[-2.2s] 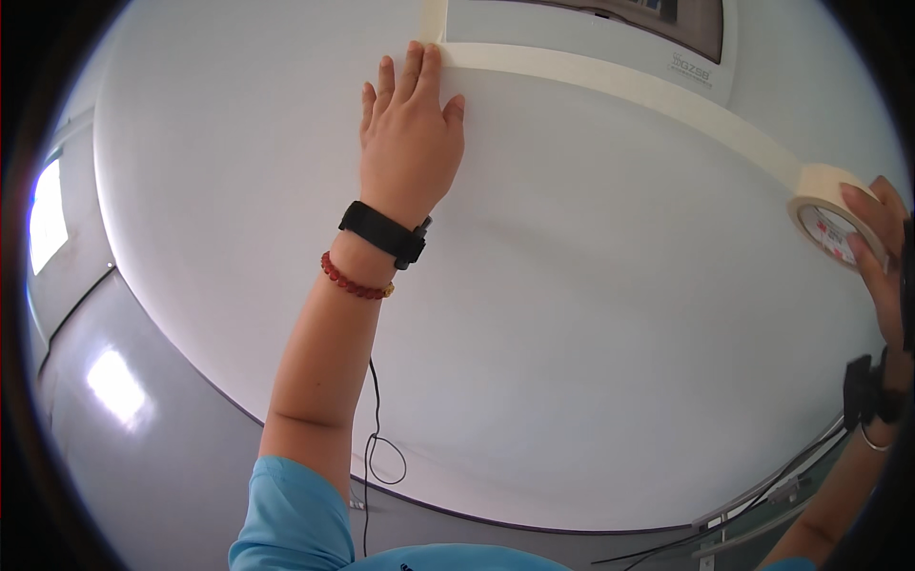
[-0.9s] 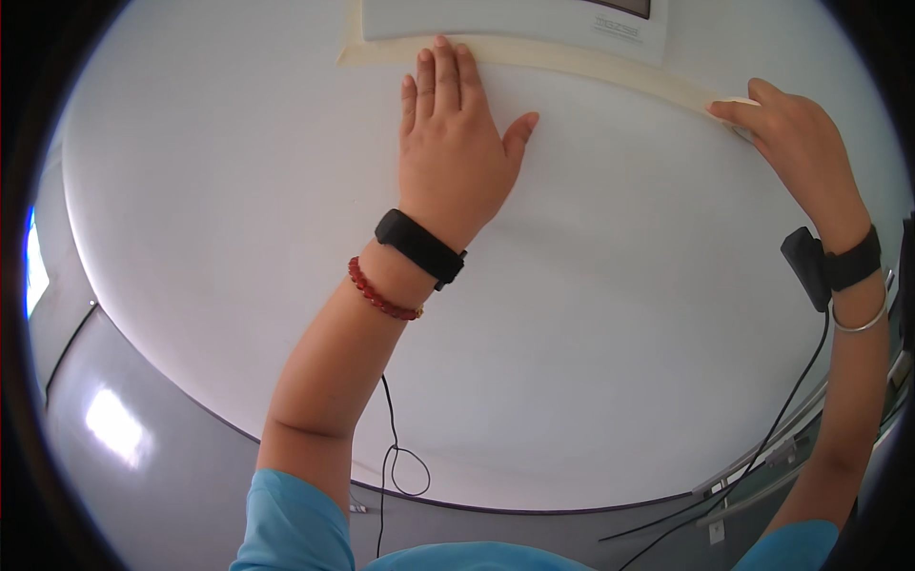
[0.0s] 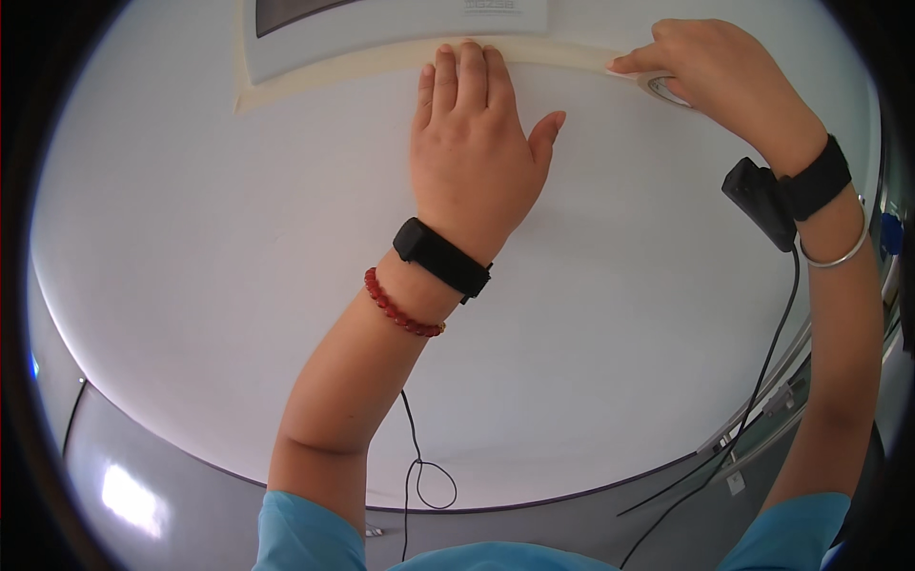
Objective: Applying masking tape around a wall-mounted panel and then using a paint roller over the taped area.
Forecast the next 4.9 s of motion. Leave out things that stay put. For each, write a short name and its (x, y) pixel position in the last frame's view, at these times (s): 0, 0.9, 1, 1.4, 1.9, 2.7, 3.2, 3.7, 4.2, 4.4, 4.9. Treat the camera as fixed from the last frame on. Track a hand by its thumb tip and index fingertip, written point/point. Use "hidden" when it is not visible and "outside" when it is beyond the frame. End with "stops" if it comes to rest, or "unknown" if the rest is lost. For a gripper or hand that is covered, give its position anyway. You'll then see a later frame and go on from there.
beige masking tape roll: (665, 87) (649, 67) (656, 78) (679, 133) (704, 141) (719, 173) (693, 136) (647, 93) (578, 74) (550, 101) (522, 86)
left hand: (550, 111)/(492, 52) (607, 110)/(563, 44) (596, 117)/(558, 49) (406, 158)/(381, 103) (395, 162)/(366, 115) (703, 141)/(702, 85) (675, 123)/(678, 107) (630, 108)/(627, 88) (581, 95)/(587, 77) (560, 84)/(571, 70) (541, 90)/(544, 68)
right hand: (671, 77)/(625, 56) (649, 50)/(619, 40) (656, 61)/(634, 51) (691, 121)/(665, 111) (705, 132)/(689, 123) (711, 139)/(713, 128) (748, 217)/(752, 185) (612, 541)/(619, 538) (595, 568)/outside (590, 569)/outside outside

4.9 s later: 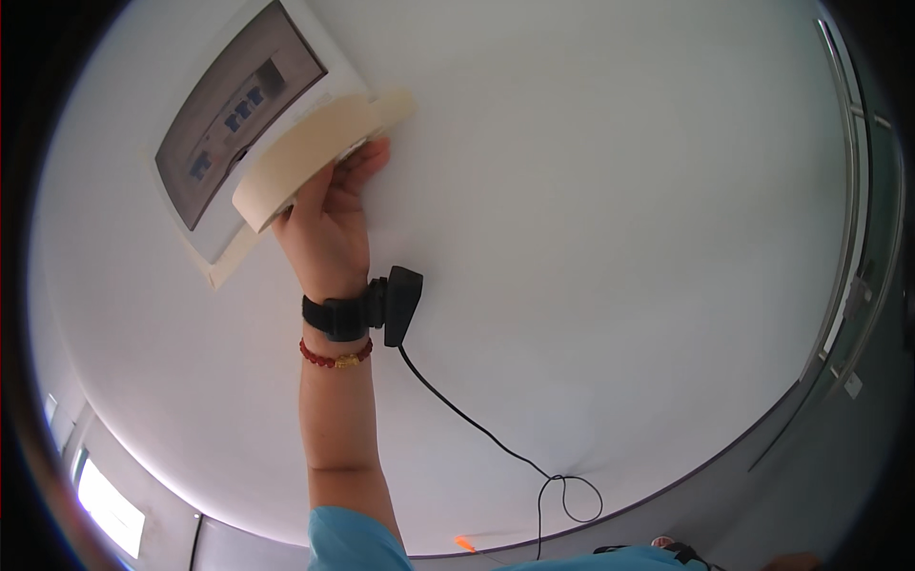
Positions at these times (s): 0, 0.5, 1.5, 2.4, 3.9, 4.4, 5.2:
beige masking tape roll: (306, 163) (285, 183) (293, 166) (305, 163) hidden hidden (398, 457)
green-handled scissors: hidden (679, 354) (501, 199) (460, 173) (716, 570) outside hidden
left hand: (325, 153)/(321, 125) (311, 172)/(311, 147) (318, 153)/(321, 128) (329, 152)/(344, 123) unknown
right hand: outside (668, 395)/(680, 349) (530, 238)/(549, 228) (499, 227)/(498, 206) outside outside (726, 531)/(726, 527)

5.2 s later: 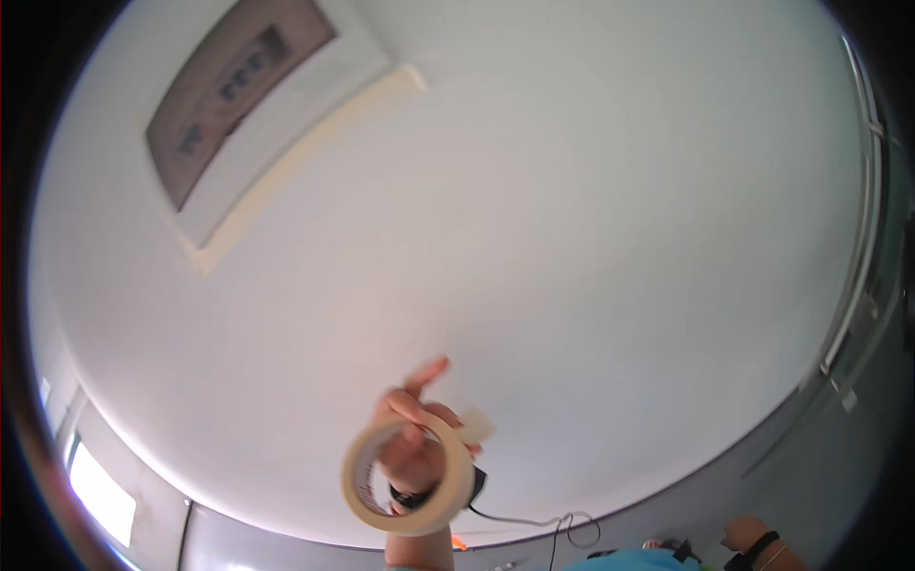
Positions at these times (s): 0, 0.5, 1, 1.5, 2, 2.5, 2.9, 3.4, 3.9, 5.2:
beige masking tape roll: (407, 474) (405, 529) (411, 527) (449, 343) (481, 311) (447, 301) (447, 314) (430, 322) (203, 88) (234, 72)
left hand: (402, 431)/(422, 422) (399, 495)/(408, 490) (397, 485)/(407, 478) (408, 362)/(384, 334) (392, 378)/(441, 368) (412, 376)/(422, 349) (379, 371)/(403, 371) (369, 361)/(366, 351) (174, 135)/(177, 138) (211, 118)/(178, 131)
right hand: (722, 543)/(722, 538) (489, 169)/(437, 112) (474, 119)/(458, 80) (449, 409)/(372, 338) (495, 279)/(426, 265) (458, 268)/(386, 247) (455, 282)/(386, 265) (467, 292)/(366, 305) (226, 64)/(160, 106) (230, 76)/(212, 91)

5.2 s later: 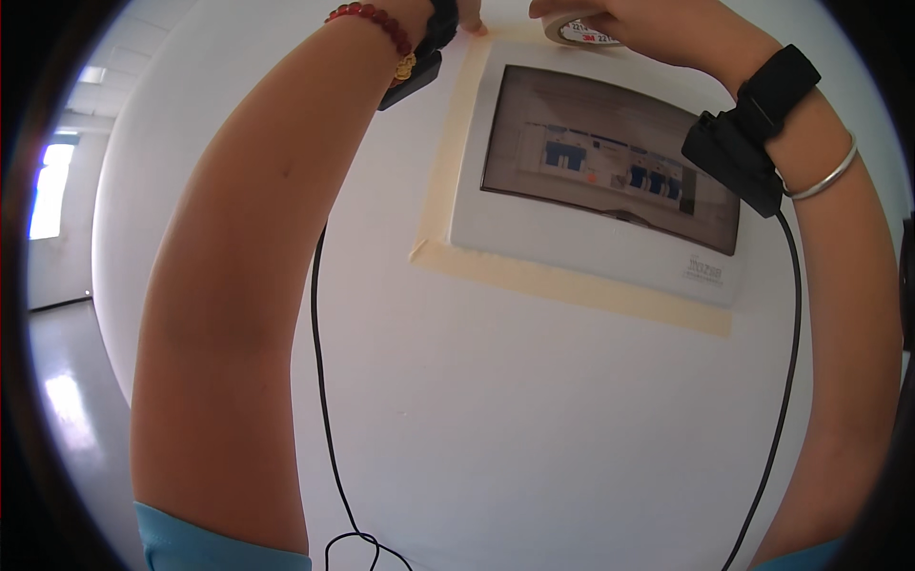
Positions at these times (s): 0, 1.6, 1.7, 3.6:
beige masking tape roll: (589, 24) (678, 37) (685, 32) (824, 225)
left hand: (472, 39)/(435, 18) (444, 52)/(480, 30) (442, 50)/(479, 28) (739, 336)/(723, 320)
right hand: (591, 22)/(552, 14) (689, 30)/(684, 18) (691, 28)/(686, 16) (829, 150)/(830, 154)

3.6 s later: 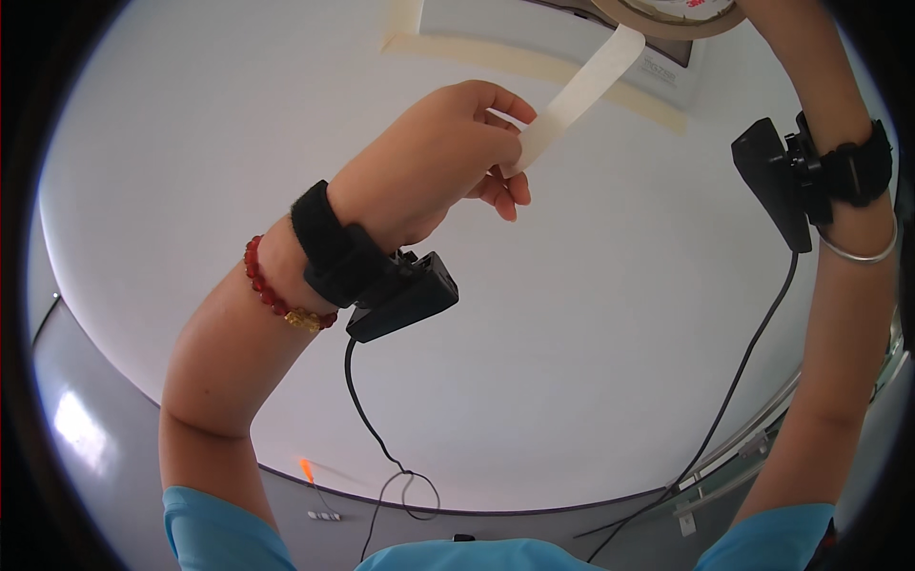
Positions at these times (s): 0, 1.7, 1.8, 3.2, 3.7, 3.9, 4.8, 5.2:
beige masking tape roll: (672, 7) (787, 86) (786, 85) (780, 82) (780, 84) (774, 86) (800, 131) (849, 176)
left hand: (525, 148)/(528, 132) outside outside outside outside outside outside outside
right hand: outside (805, 95)/(774, 55) (803, 94)/(771, 54) (787, 75)/(753, 47) (791, 100)/(788, 62) (772, 100)/(780, 74) (811, 140)/(819, 119) (848, 195)/(855, 160)

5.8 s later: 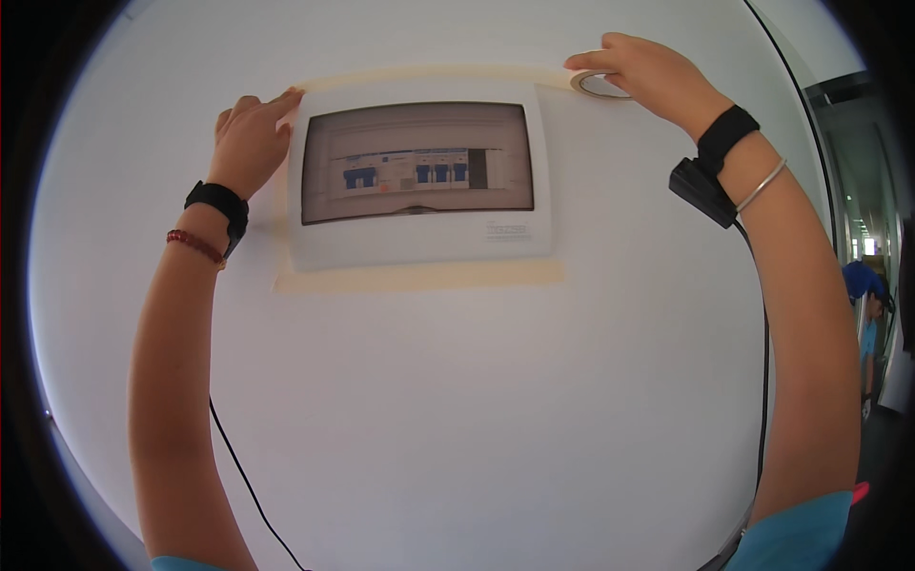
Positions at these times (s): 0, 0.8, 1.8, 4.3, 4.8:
beige masking tape roll: (605, 81) (581, 80) (578, 73) hidden (536, 45)
left hand: (278, 126)/(296, 97) (278, 127)/(300, 89) (435, 79)/(372, 100) unknown
right hand: (616, 75)/(580, 64) (598, 70)/(565, 67) (574, 73)/(563, 69) unknown

